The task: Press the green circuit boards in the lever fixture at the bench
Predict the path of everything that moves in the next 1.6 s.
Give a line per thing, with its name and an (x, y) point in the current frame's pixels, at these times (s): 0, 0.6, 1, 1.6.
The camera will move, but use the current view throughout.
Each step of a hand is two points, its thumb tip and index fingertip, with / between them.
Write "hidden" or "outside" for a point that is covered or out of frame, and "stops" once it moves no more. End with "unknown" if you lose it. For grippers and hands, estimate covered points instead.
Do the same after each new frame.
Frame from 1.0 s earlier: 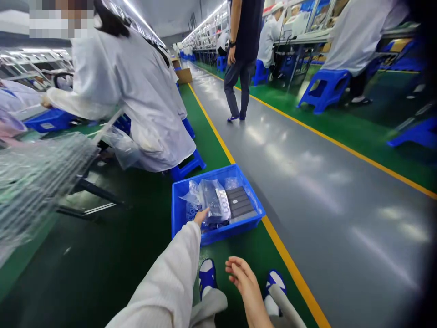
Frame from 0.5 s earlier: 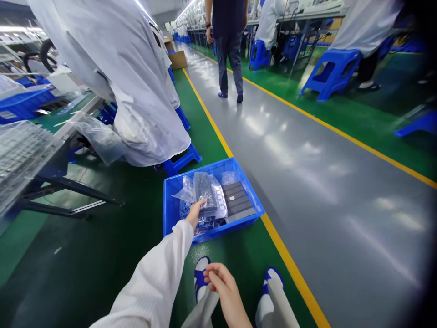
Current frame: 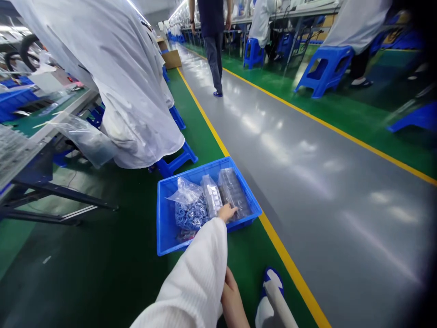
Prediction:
clear pack of white parts: (212, 195) (212, 193) (209, 194) (222, 191)
left hand: (235, 197)/(235, 200) (222, 209)/(211, 198) (206, 191)/(205, 193) (233, 206)/(225, 200)
right hand: (212, 274)/(210, 263) (211, 275)/(209, 267) (202, 276)/(199, 276) (207, 272)/(204, 273)

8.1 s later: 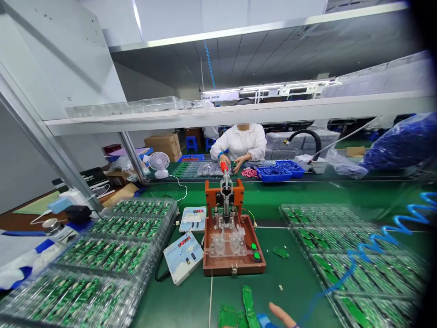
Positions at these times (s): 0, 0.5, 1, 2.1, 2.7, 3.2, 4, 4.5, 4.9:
green circuit board: (223, 316) (223, 316) (223, 316) (223, 316) (223, 316) (223, 315) (221, 248) stops
green circuit board: (247, 297) (247, 297) (247, 297) (247, 297) (248, 297) (249, 278) (236, 248) stops

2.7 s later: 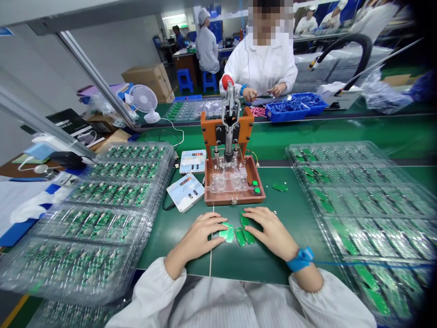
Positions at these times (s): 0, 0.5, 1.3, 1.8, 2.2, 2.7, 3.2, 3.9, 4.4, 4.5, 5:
red-handled fixture lever: (227, 82) (227, 82) (227, 82) (227, 82) (227, 82) (221, 98) (225, 148) (231, 153) stops
green circuit board: (223, 233) (222, 232) (221, 186) stops
green circuit board: (244, 220) (247, 208) (236, 185) stops
left hand: (225, 240)/(229, 231) (226, 236)/(226, 228) (224, 190)/(223, 186) (222, 198)/(223, 185) (245, 233)/(250, 222) (245, 232)/(249, 224) (246, 230)/(249, 224) (225, 241)/(230, 242) (195, 193)/(195, 174) (196, 191)/(196, 165) (196, 196)/(198, 168)
right hand: (245, 226)/(241, 216) (250, 215)/(245, 206) (235, 188)/(232, 182) (241, 182)/(238, 176) (246, 73)/(247, 58) (232, 79)/(209, 52) (231, 164)/(212, 157) (235, 168)/(224, 153) stops

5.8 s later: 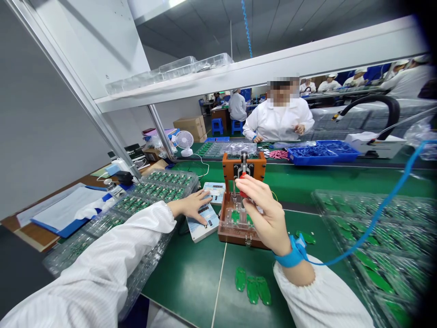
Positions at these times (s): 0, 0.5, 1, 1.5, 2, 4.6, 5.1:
left hand: (206, 227)/(212, 198) (205, 228)/(212, 199) (203, 186)/(198, 190) (199, 181)/(193, 187) (172, 175)/(172, 173) unknown

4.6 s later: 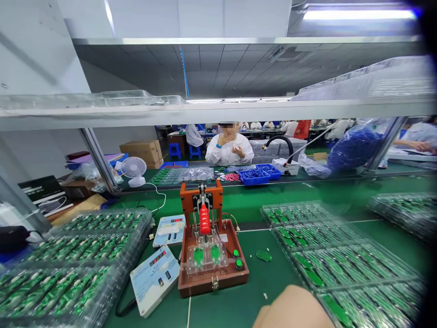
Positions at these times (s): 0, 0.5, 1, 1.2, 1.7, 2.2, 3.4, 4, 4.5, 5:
red-handled fixture lever: (204, 220) (204, 220) (204, 220) (204, 220) (204, 220) (204, 220) (201, 226) (203, 223) (200, 163) (201, 167)

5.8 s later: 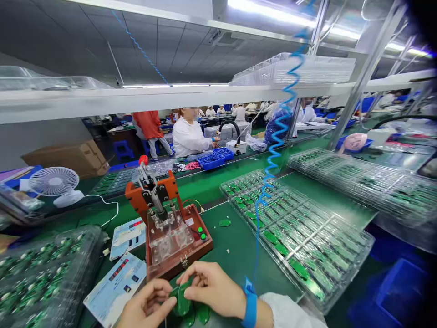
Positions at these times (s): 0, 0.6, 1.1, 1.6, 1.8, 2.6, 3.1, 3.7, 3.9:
green circuit board: (184, 297) (266, 209) (262, 213) hidden hidden hidden hidden hidden hidden
green circuit board: (188, 311) (188, 311) (188, 311) (189, 314) (190, 314) (166, 249) stops
green circuit board: (203, 313) (203, 313) (203, 313) (209, 301) (211, 302) (182, 240) stops
right hand: (183, 296)/(180, 285) (262, 204)/(262, 204) (257, 207)/(260, 206) (217, 297)/(210, 286) (212, 323)/(202, 302) (181, 246)/(176, 239) (181, 248)/(176, 241) (184, 201)/(181, 197) (159, 162)/(160, 156)

